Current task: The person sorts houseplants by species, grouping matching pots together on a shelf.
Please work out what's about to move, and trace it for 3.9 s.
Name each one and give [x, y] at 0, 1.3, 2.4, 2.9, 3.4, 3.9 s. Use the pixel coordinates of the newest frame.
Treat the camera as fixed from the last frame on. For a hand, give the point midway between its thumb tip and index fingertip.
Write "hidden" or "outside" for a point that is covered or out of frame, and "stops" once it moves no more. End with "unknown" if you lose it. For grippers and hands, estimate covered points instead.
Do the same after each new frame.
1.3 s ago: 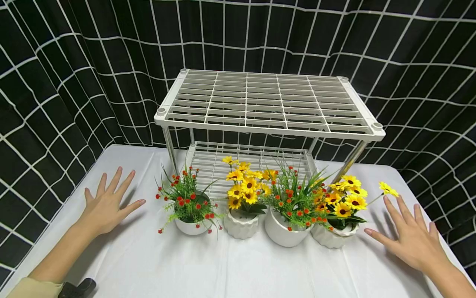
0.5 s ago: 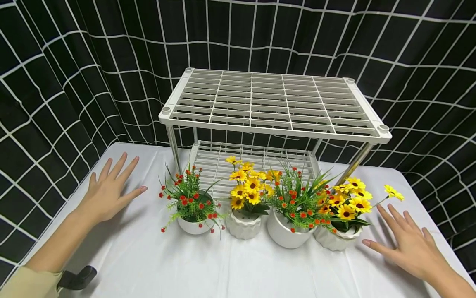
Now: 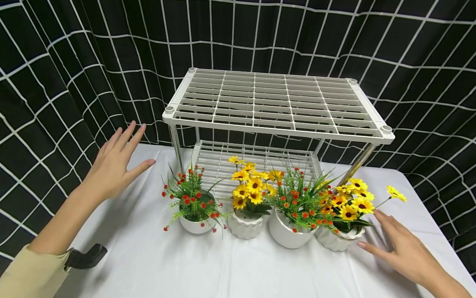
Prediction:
yellow sunflowers in white ribbed pot with twine: [343, 223] [344, 223] [347, 224] [367, 220] [393, 213] [416, 196]
left hand: [170, 143] [197, 115] [199, 117] [197, 119] [194, 114] [193, 112]
right hand: [365, 216] [346, 221] [345, 227] [362, 225] [383, 214] [401, 192]

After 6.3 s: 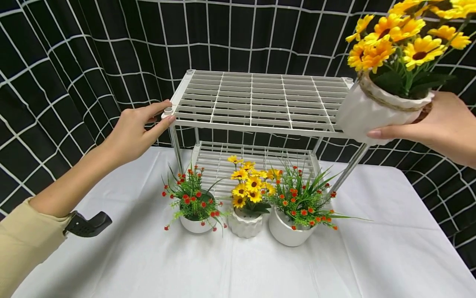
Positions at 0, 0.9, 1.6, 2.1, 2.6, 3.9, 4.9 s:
yellow sunflowers in white ribbed pot with twine: [391, 91] [321, 73] [276, 59] [243, 61] [228, 76] stops
right hand: [372, 113] [317, 105] [285, 86] [257, 86] [245, 99] [267, 135] [258, 200]

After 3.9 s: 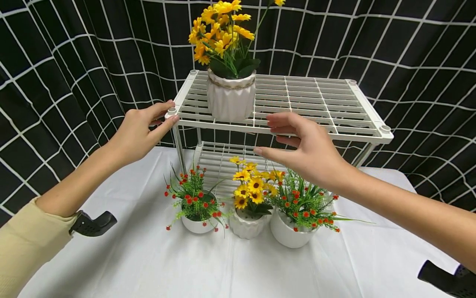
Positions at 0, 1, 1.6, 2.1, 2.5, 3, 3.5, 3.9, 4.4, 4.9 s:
yellow sunflowers in white ribbed pot: [248, 209] [248, 209] [248, 209] [248, 209] [245, 212] [233, 218] [233, 217] [234, 217] [235, 220] [242, 221]
right hand: [270, 136] [261, 201] [255, 220] [257, 221] [254, 223] [249, 224] [249, 226] [249, 224] [252, 225] [260, 227]

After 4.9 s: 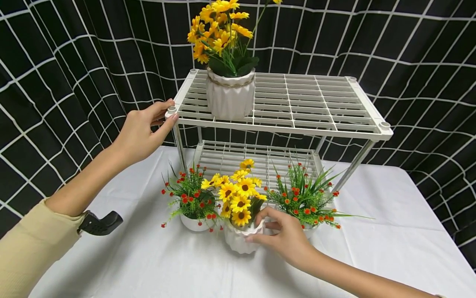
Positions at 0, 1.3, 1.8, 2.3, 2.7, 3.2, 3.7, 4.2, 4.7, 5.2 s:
yellow sunflowers in white ribbed pot: [242, 219] [270, 174] [293, 154] [317, 129] [330, 107] [337, 83] [324, 77] [318, 74] stops
right hand: [260, 224] [290, 187] [313, 170] [337, 151] [349, 130] [352, 106] [336, 95] [328, 91] [338, 89] [343, 107]

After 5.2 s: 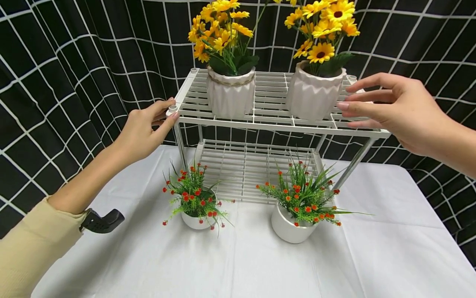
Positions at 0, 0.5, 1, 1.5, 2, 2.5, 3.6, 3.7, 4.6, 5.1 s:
right hand: [343, 106] [338, 129] [330, 151] [320, 170] [321, 184] [334, 197] [329, 221] [327, 221] [313, 216] [309, 212]

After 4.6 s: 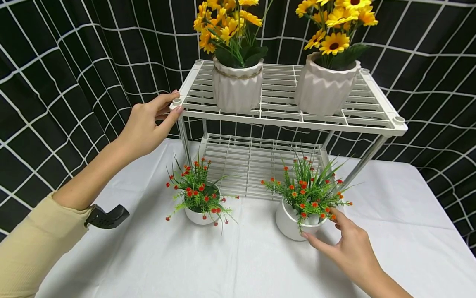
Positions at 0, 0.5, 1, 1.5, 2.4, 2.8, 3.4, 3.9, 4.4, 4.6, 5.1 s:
red-flowered grassy plant in smooth white pot: [302, 205] [302, 206] [301, 206] [302, 205] [302, 206] [300, 206] [298, 208] [306, 200] [303, 189] [298, 185] [285, 173]
right hand: [318, 215] [315, 210] [312, 210] [304, 213] [304, 213] [304, 215] [302, 215] [307, 211] [303, 202] [300, 197] [290, 188]

